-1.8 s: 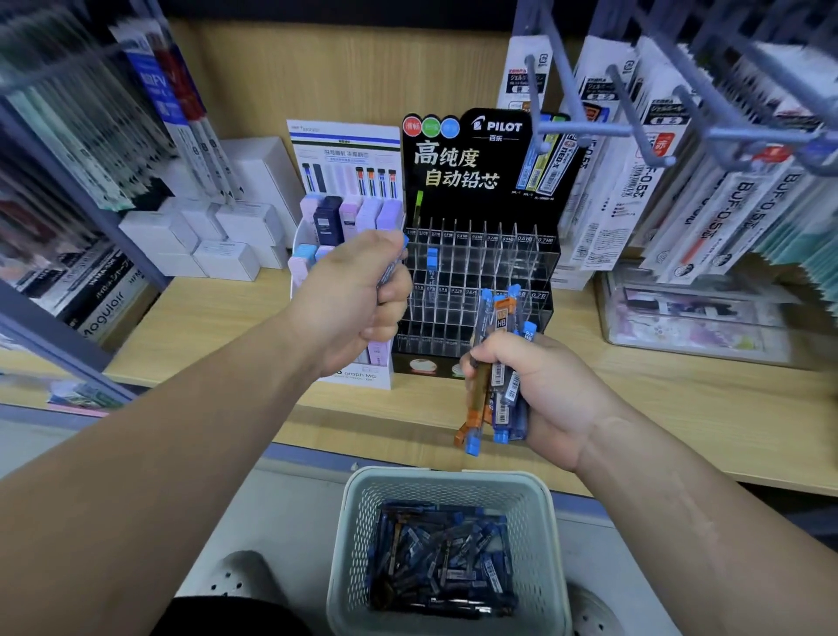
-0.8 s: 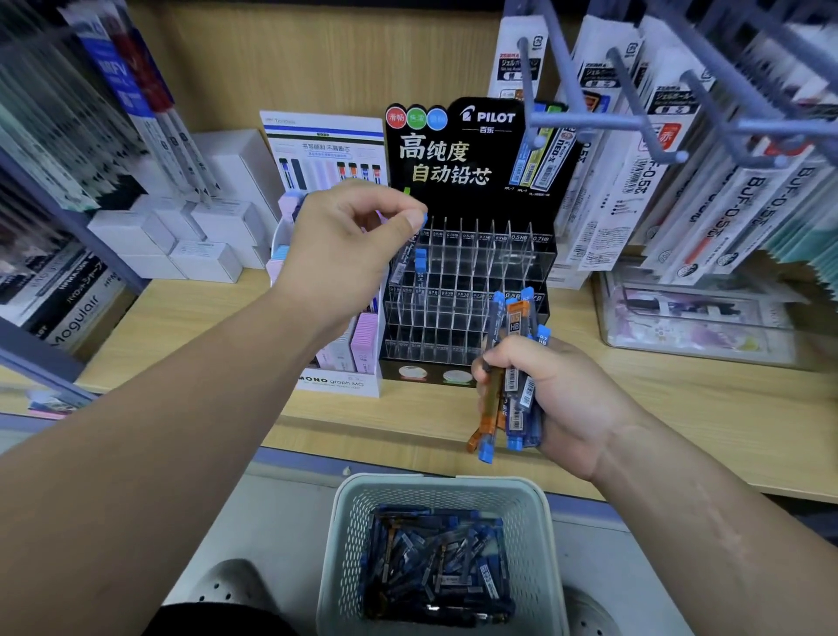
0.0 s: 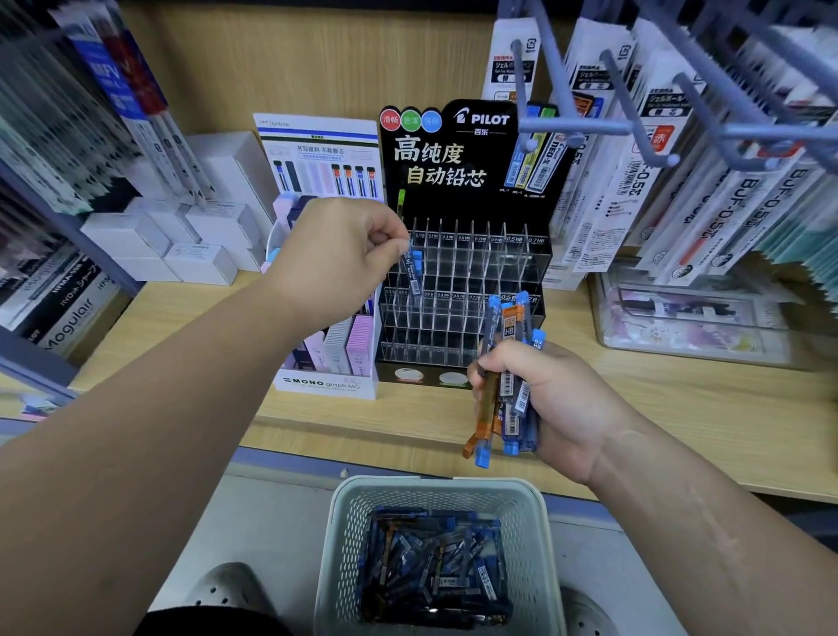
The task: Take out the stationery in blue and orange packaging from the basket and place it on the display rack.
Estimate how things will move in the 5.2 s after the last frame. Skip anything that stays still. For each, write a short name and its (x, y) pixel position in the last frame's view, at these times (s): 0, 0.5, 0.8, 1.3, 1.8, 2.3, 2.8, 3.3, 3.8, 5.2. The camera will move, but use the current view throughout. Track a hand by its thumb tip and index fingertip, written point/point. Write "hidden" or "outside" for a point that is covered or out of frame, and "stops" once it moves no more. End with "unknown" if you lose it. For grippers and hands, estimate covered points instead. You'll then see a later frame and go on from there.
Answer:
bunch of blue and orange pencil lead cases: (507, 379) (511, 379) (512, 380) (509, 379) (491, 387) (499, 379) (507, 383) (516, 371) (550, 349) (534, 351)
slim blue pencil lead case: (411, 271) (413, 273) (411, 271) (417, 288) hidden hidden hidden hidden hidden hidden
slim blue pencil lead case: (490, 328) (497, 328) (498, 329) (492, 326) (466, 332) (421, 284) (415, 284) (415, 294) hidden hidden
slim blue pencil lead case: hidden hidden hidden hidden hidden hidden hidden (493, 412) (520, 355) (395, 291)
left hand: (399, 238)/(404, 246) (405, 236)/(409, 246) (402, 237)/(407, 245) (407, 265)/(398, 270) (470, 301)/(466, 309) (407, 242)/(408, 245) (413, 253)/(419, 250) (415, 273)/(413, 265) (495, 378)/(486, 367) (386, 268)/(389, 268)
right hand: (476, 361)/(480, 363) (483, 363)/(482, 360) (483, 364)/(486, 362) (478, 363)/(480, 354) (453, 375)/(455, 374) (463, 358)/(470, 354) (470, 360)/(477, 352) (485, 340)/(493, 337) (536, 308)/(538, 314) (518, 311)/(522, 323)

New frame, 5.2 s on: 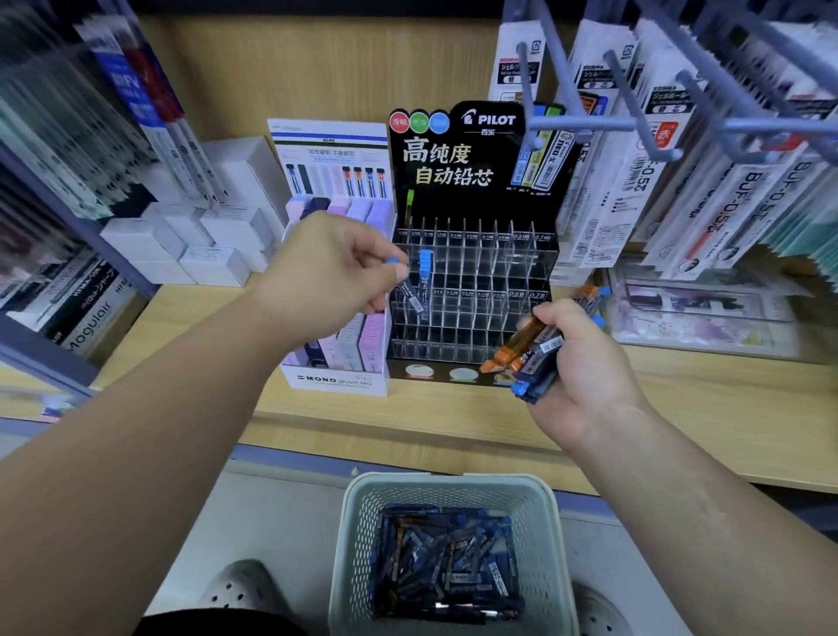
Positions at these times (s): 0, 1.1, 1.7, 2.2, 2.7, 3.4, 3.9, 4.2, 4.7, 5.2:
bunch of blue and orange pencil lead cases: (543, 345) (548, 342) (548, 337) (540, 346) (531, 346) (535, 343) (527, 346) (515, 341) (490, 353) (503, 350)
slim blue pencil lead case: (407, 288) (426, 300) (423, 294) stops
slim orange pencil lead case: (512, 349) (515, 350) (517, 338) (457, 295) (394, 245) (398, 262) stops
slim orange pencil lead case: hidden hidden hidden (517, 337) (506, 341) (510, 342) (500, 347) (489, 337) (434, 284) (389, 251)
left hand: (397, 266)/(400, 266) (420, 283)/(412, 280) (489, 352)/(491, 349) (417, 274)/(423, 271) (385, 220)/(391, 217) (406, 254)/(399, 243) (402, 256)/(383, 240) (476, 373)/(488, 339) (412, 275)/(415, 266) (390, 247)/(391, 242)
right hand: (527, 307)/(531, 318) (526, 304)/(533, 310) (529, 300)/(534, 308) (519, 303)/(522, 316) (510, 308)/(514, 316) (516, 307)/(519, 313) (506, 312)/(511, 316) (494, 303)/(490, 312) (462, 302)/(463, 317) (475, 306)/(478, 320)

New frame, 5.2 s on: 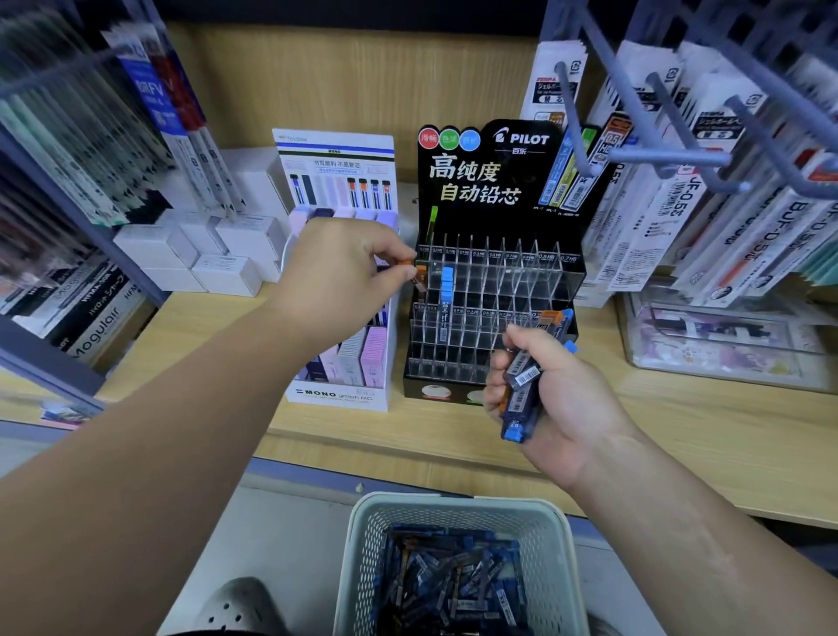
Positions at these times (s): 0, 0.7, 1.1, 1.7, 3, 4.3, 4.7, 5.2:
bunch of blue and orange pencil lead cases: (528, 375) (539, 377) (531, 380) (519, 383) (667, 422) (590, 446) (548, 437) (516, 414)
wide orange pencil lead case: (538, 344) (541, 343) (529, 348) (507, 355) (571, 227) (552, 234) stops
slim blue pencil lead case: hidden hidden hidden hidden (674, 374) (551, 376) (495, 354) (430, 300)
slim blue pencil lead case: hidden hidden hidden hidden (682, 358) (572, 362) (526, 356) (496, 342)
slim blue pencil lead case: hidden hidden hidden hidden (676, 409) (597, 434) (557, 425) (517, 401)
left hand: (413, 265)/(414, 259) (408, 249)/(413, 240) (411, 254)/(418, 247) (419, 270)/(415, 261) (536, 216)/(551, 204) (531, 350)/(532, 339) (478, 321)/(482, 313) (418, 271)/(410, 270)
right hand: (499, 329)/(502, 343) (504, 333)/(510, 345) (492, 341)/(502, 352) (465, 354)/(479, 356) (618, 373)/(623, 389) (513, 406)/(524, 425) (480, 403)/(477, 418) (456, 384)/(457, 394)

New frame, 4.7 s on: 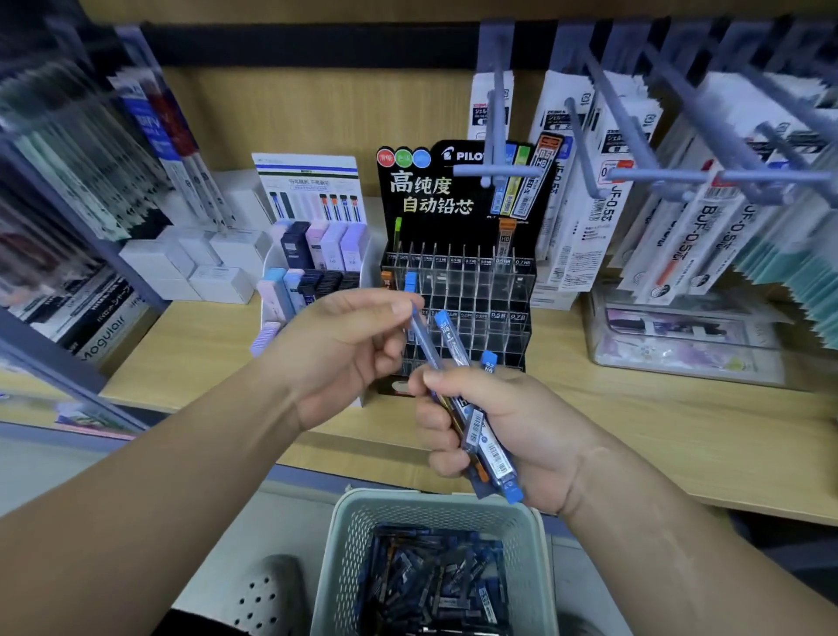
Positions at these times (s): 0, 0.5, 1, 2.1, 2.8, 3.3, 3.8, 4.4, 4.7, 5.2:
bunch of blue and orange pencil lead cases: (471, 413) (459, 400) (484, 403) (489, 413) (497, 419) (496, 417) (477, 428) (483, 435) (489, 434) (497, 433)
slim blue pencil lead case: (427, 341) (385, 299) (398, 298) (408, 329) (405, 334) (408, 346) (406, 347) (402, 347) hidden hidden
slim blue pencil lead case: (453, 342) (438, 334) (463, 334) (466, 340) (475, 346) (473, 347) (450, 356) (398, 298) (403, 334) (407, 343)
slim blue pencil lead case: (479, 403) (461, 388) (484, 388) (490, 396) (498, 402) (497, 402) (475, 409) (477, 410) (484, 407) (492, 407)
left hand: (419, 315)/(425, 308) (377, 274)/(369, 273) (400, 276)/(393, 275) (410, 320)/(404, 315) (403, 322)/(397, 322) (410, 329)/(394, 327) (434, 325)/(440, 327) (376, 262)/(379, 270) (395, 311)/(400, 316) (407, 320)/(410, 324)
right hand: (412, 384)/(410, 397) (409, 374)/(407, 382) (432, 373)/(428, 381) (435, 381)/(432, 390) (444, 386)/(440, 394) (443, 387)/(439, 394) (419, 397)/(418, 407) (420, 400)/(417, 409) (427, 396)/(426, 404) (435, 392)/(432, 404)

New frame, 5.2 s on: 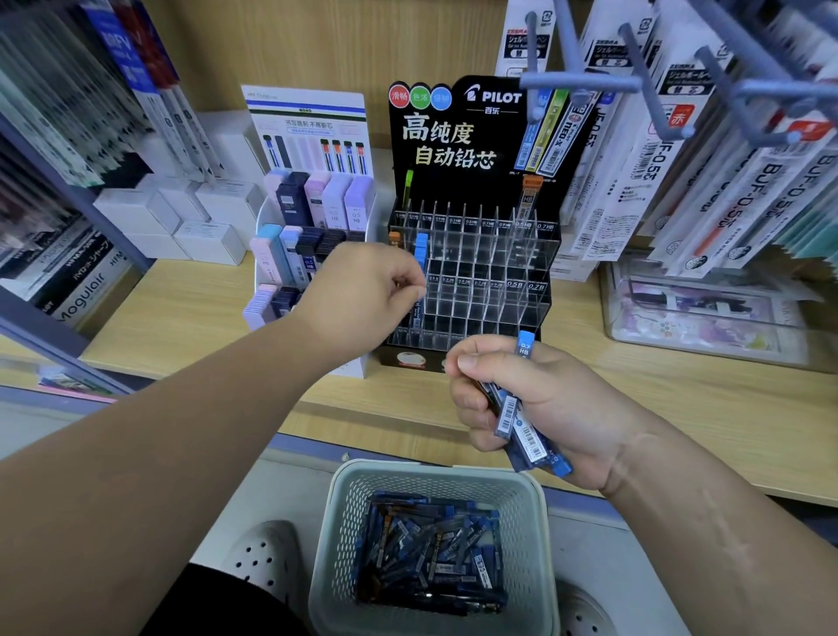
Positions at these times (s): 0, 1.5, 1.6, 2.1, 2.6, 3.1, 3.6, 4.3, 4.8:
bunch of blue and orange pencil lead cases: (519, 413) (505, 417) (505, 422) (508, 419) (515, 418) (512, 411) (510, 411) (611, 400) (622, 404)
slim blue pencil lead case: (515, 384) (478, 330) (444, 298) (404, 298) (417, 314) hidden hidden hidden hidden
wide blue pencil lead case: (517, 422) (495, 412) (495, 416) (499, 413) (505, 411) (497, 402) (496, 402) (514, 222) (555, 189)
left hand: (417, 287)/(420, 291) (464, 290)/(468, 295) (428, 260)/(431, 264) (396, 279)/(400, 280) (411, 309)/(412, 310) (494, 348)/(473, 351) (494, 364)/(479, 352) (492, 195)/(500, 183) (551, 159)/(553, 154)
right hand: (450, 367)/(448, 379) (424, 418)/(444, 383) (422, 428)/(443, 389) (428, 406)/(451, 387) (433, 402)/(461, 386) (425, 399)/(466, 370) (424, 400)/(462, 369) (537, 356)/(586, 344) (541, 370)/(591, 353)

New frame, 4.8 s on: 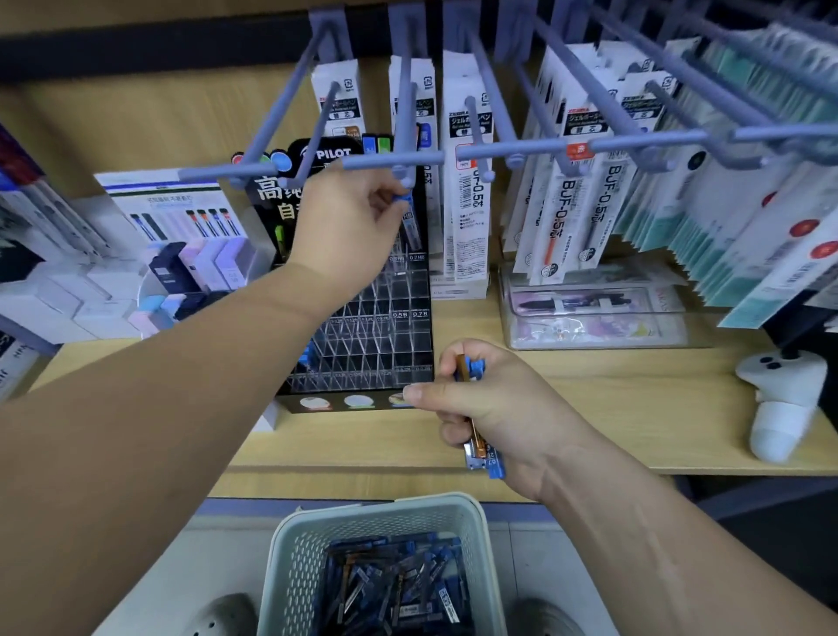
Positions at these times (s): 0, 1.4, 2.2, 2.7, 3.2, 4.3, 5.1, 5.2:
bunch of blue and orange pencil lead cases: (479, 417) (380, 404) (359, 415) (373, 408) (384, 391) (363, 413) (391, 418) (394, 418)
slim orange pencil lead case: (470, 404) (363, 392) (228, 312) (256, 301) (279, 305) (265, 305) stops
slim blue pencil lead case: hidden (376, 423) (363, 423) (380, 415) (389, 395) (309, 352) (294, 368) (301, 371)
left hand: (396, 198)/(399, 193) (349, 415)/(340, 430) (207, 300)/(203, 298) (239, 281)/(246, 276) (270, 311)/(265, 287) (279, 349)/(279, 348) (291, 359)/(285, 354) (296, 364)/(291, 361)
right hand: (402, 397)/(447, 372) (403, 315)/(378, 358) (358, 326)/(351, 367) (368, 317)/(367, 357) (398, 293)/(386, 341) (337, 297)/(344, 342) (365, 315)/(375, 364) (369, 314)/(379, 364)

